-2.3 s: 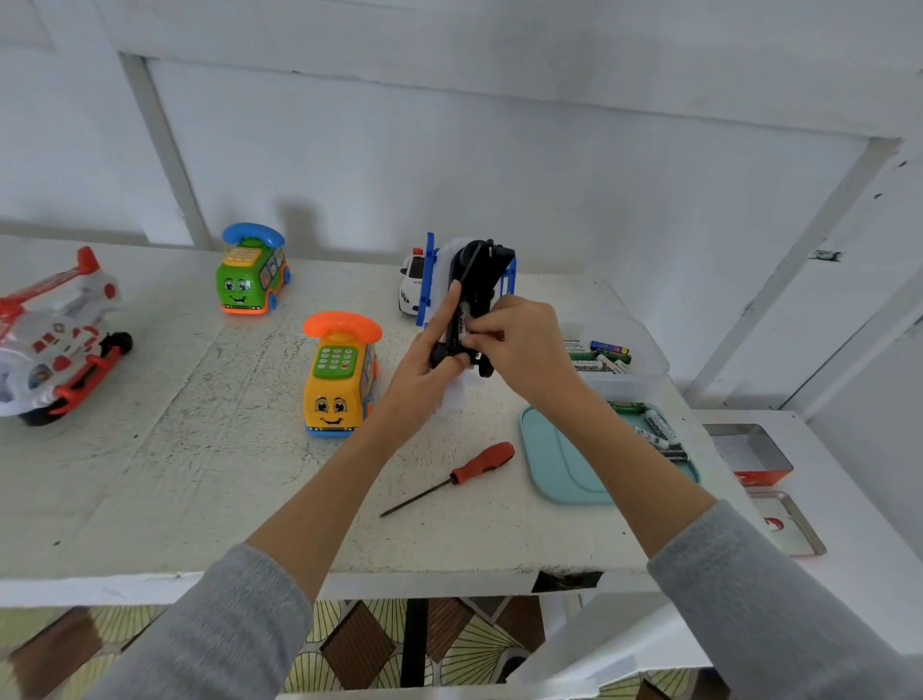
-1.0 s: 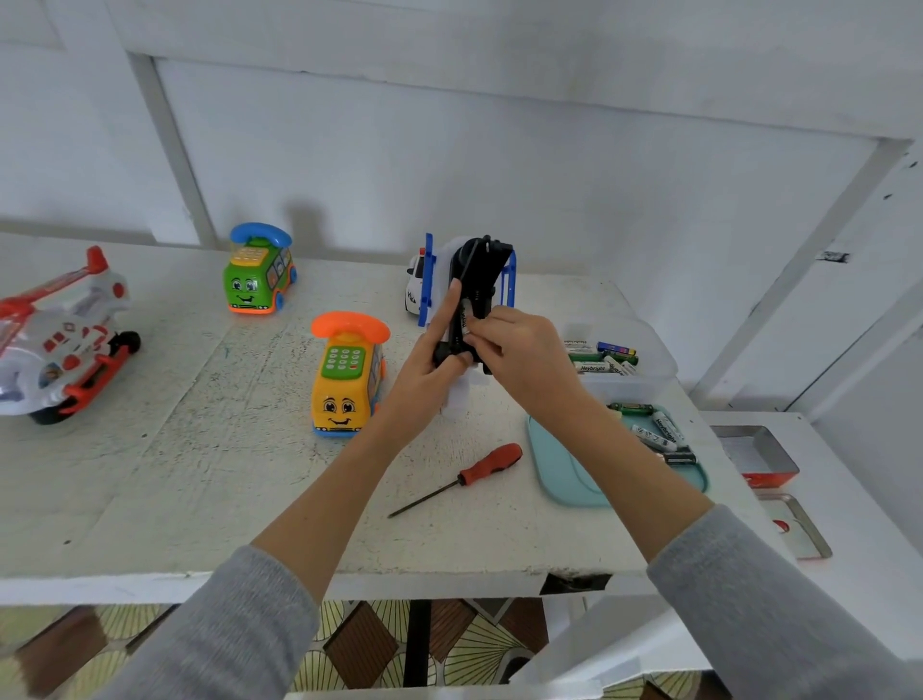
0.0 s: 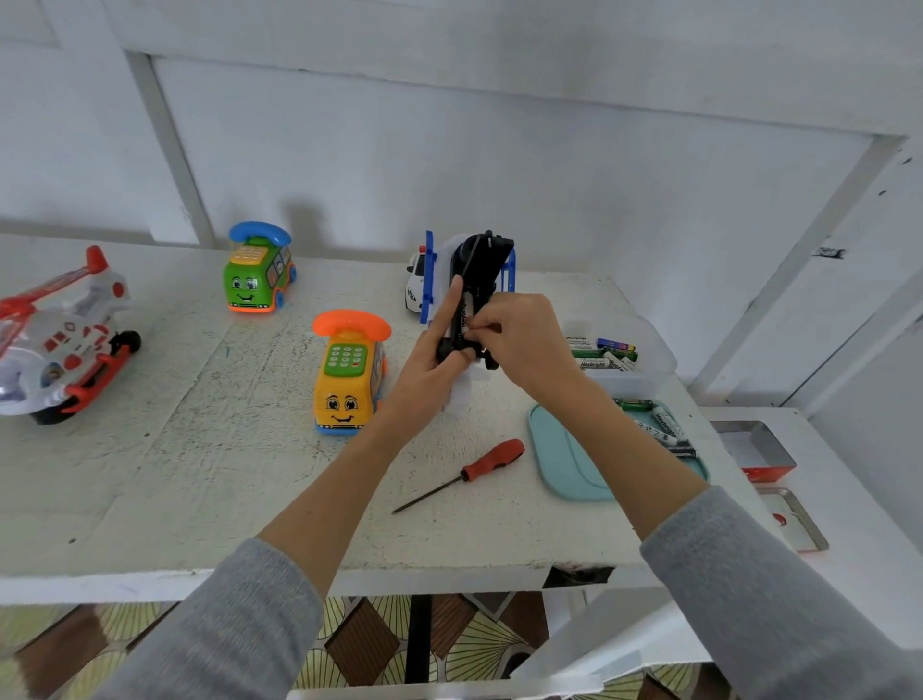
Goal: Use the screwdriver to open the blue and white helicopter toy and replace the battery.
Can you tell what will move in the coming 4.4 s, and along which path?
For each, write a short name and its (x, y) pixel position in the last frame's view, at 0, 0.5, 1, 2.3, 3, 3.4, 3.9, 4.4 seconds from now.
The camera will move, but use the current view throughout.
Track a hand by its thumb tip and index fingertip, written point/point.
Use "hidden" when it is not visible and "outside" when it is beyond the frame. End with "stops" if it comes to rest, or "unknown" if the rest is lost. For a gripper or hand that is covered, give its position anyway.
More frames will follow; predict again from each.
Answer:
silver AA battery: (659, 436) hidden hidden (638, 408) (488, 311) (480, 310) (481, 311) (489, 311)
left hand: (467, 349)/(457, 276) (468, 353)/(460, 278) (465, 348)/(468, 277) (472, 337)/(471, 272) (476, 344)/(478, 271) (474, 342)/(473, 272) (472, 343)/(474, 274) (474, 345)/(482, 274)
right hand: (469, 320)/(466, 325) (473, 318)/(474, 334) (476, 312)/(478, 317) (619, 406)/(614, 398) (498, 311)/(485, 301) (481, 326)/(473, 311) (481, 320)/(473, 309) (494, 325)/(475, 309)

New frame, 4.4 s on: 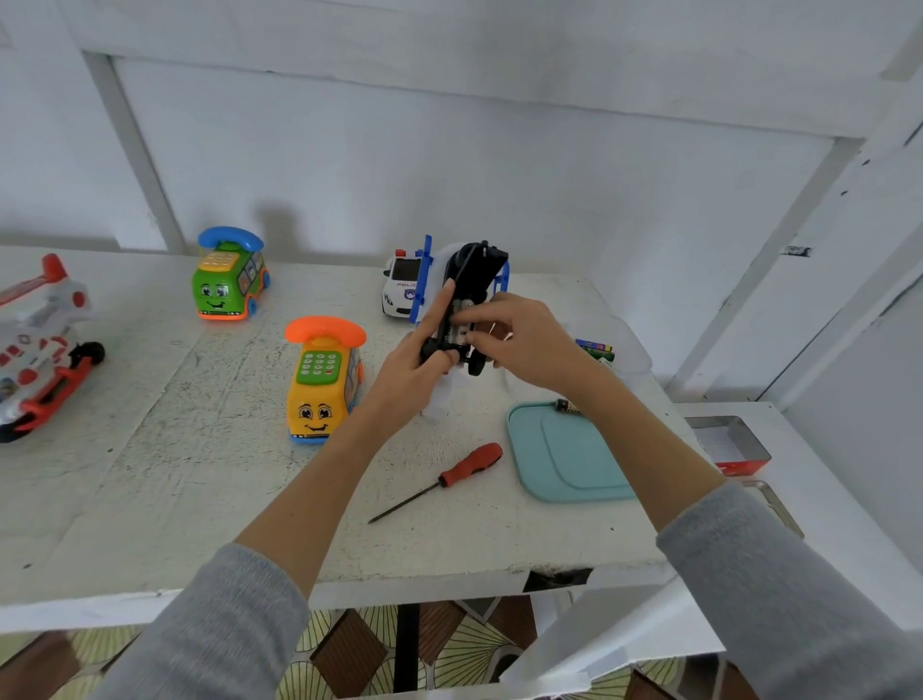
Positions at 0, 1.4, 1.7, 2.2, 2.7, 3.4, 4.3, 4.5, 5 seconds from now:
blue and white toy helicopter: (460, 303) (460, 309) (450, 306) (448, 302) (452, 302) (439, 305) (425, 304) stops
black and silver AA battery: hidden (563, 356) (485, 312) (445, 318) (446, 321) (432, 317) hidden hidden hidden
left hand: (449, 349)/(455, 278) (446, 351)/(449, 282) (441, 345)/(436, 278) (440, 349)/(441, 281) (442, 353)/(444, 281) (431, 350)/(424, 281) (440, 343)/(412, 280) (422, 335)/(412, 281) (425, 347)/(408, 284)
right hand: (469, 329)/(449, 313) (560, 346)/(560, 327) (483, 306)/(505, 290) (447, 304)/(453, 291) (447, 314)/(447, 307) (474, 250)/(461, 238) (453, 328)/(441, 313) (451, 330)/(442, 314) (453, 339)/(442, 328)

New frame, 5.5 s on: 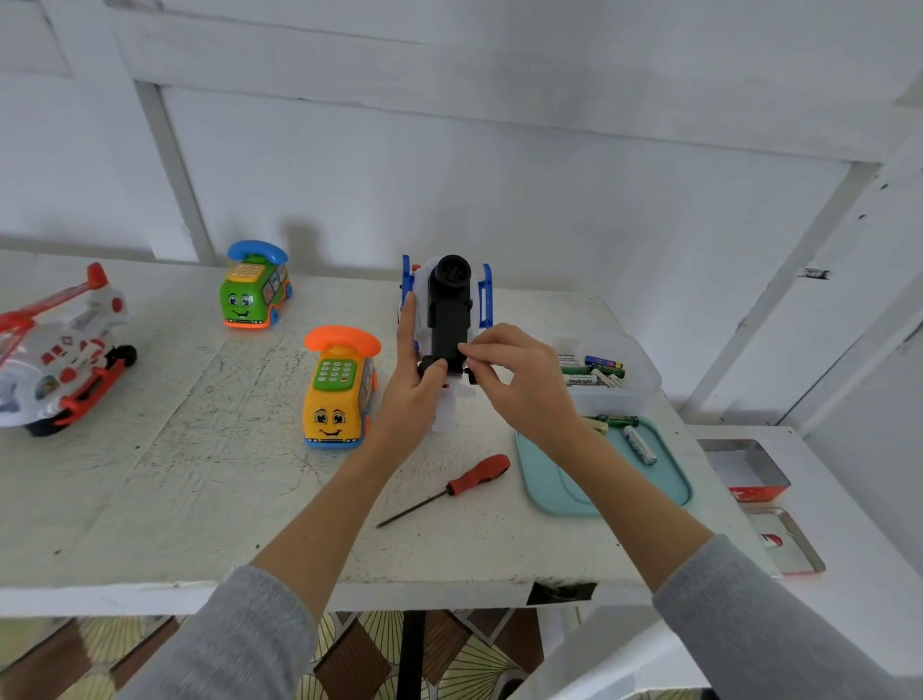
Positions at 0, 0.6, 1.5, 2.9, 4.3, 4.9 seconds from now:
blue and white toy helicopter: (448, 316) (439, 312) (424, 312) (438, 310) (435, 309) (423, 308)
red-handled screwdriver: (451, 489) (451, 489) (467, 474) (519, 358) (491, 333) (492, 334)
left hand: (444, 359)/(416, 294) (439, 355)/(416, 292) (448, 348)/(405, 294) (467, 353)/(420, 287) (464, 353)/(416, 290) (449, 356)/(403, 295)
right hand: (472, 355)/(460, 341) (474, 376)/(461, 329) (486, 479)/(483, 461) (533, 358)/(518, 349) (484, 298)/(521, 310) (495, 309)/(514, 293)

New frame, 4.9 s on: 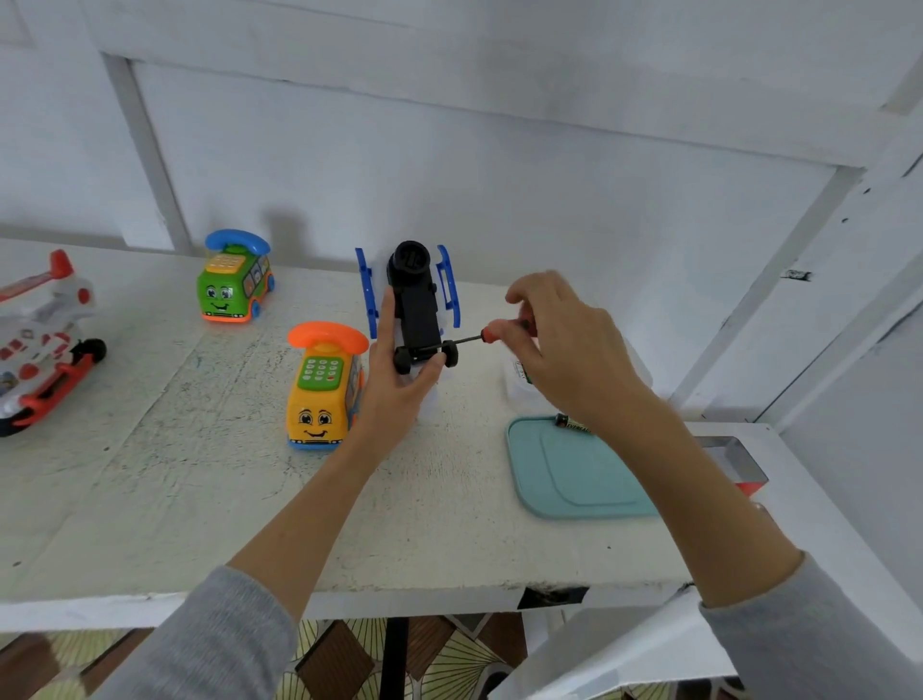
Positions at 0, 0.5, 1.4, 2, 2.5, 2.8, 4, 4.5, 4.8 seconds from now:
blue and white toy helicopter: (414, 305) (440, 311) (447, 310) (442, 308) (450, 312) (448, 312) (437, 315) (438, 260) (340, 183)
red-handled screwdriver: (487, 335) (488, 328) (514, 348) (511, 357) (519, 366) (520, 377) (452, 482) stops
left hand: (440, 355)/(393, 291) (461, 363)/(416, 291) (460, 362)/(425, 291) (464, 360)/(422, 287) (463, 365)/(428, 292) (465, 364)/(425, 292) (457, 362)/(417, 292) (454, 314)/(370, 219) (369, 251)/(274, 149)
right hand: (491, 309)/(510, 292) (504, 317)/(504, 312) (509, 332)/(538, 329) (515, 357)/(519, 347) (516, 368)/(523, 361) (511, 364)/(531, 377) (456, 484)/(442, 466) (499, 303)/(492, 266) (395, 214)/(392, 148)

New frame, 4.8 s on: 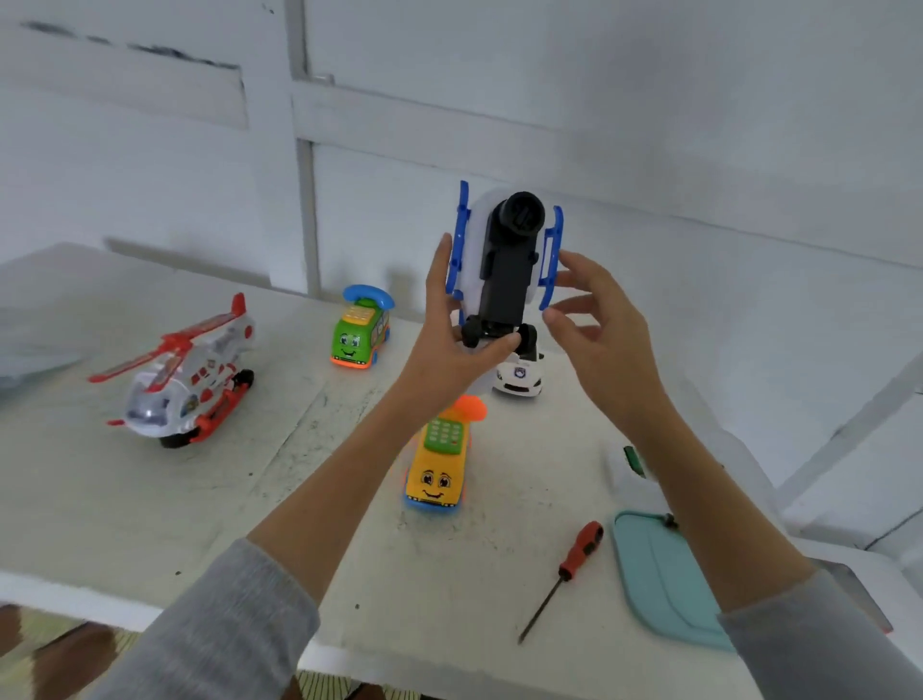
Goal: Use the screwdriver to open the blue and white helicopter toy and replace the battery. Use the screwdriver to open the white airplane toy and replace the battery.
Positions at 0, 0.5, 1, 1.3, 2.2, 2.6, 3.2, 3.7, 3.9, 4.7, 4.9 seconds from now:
blue and white toy helicopter: (503, 273) (262, 181) (185, 192) (182, 208) (205, 252) (197, 283) (184, 287) stops
left hand: (516, 333)/(452, 240) (257, 245)/(212, 138) (174, 252)/(139, 166) (135, 211)/(138, 168) (172, 255)/(171, 234) (157, 304)/(179, 261) (143, 307)/(166, 265) (106, 281)/(123, 242) (32, 254)/(50, 219) outside outside
right hand: (550, 305)/(557, 249) (259, 189)/(297, 117) (161, 158)/(212, 135) (165, 200)/(207, 185) (191, 247)/(224, 242) (189, 282)/(204, 265) (177, 289)/(197, 274) (209, 246)/(228, 237) (118, 242)/(127, 227) outside outside

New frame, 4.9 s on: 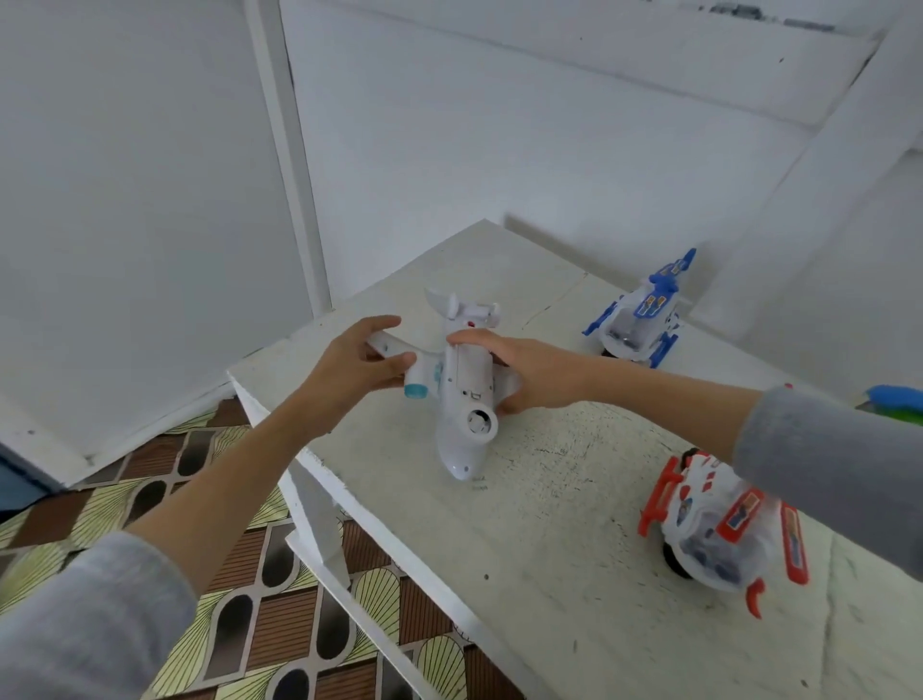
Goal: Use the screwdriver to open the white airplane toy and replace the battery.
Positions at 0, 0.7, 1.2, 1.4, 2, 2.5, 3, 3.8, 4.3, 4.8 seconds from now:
white toy airplane: (467, 380) (858, 241) outside hidden hidden outside hidden hidden outside outside
left hand: (412, 357)/(404, 321) (745, 225)/(730, 169) outside outside outside outside outside outside outside outside
right hand: (490, 413)/(454, 337) (822, 304)/(832, 184) outside outside unknown

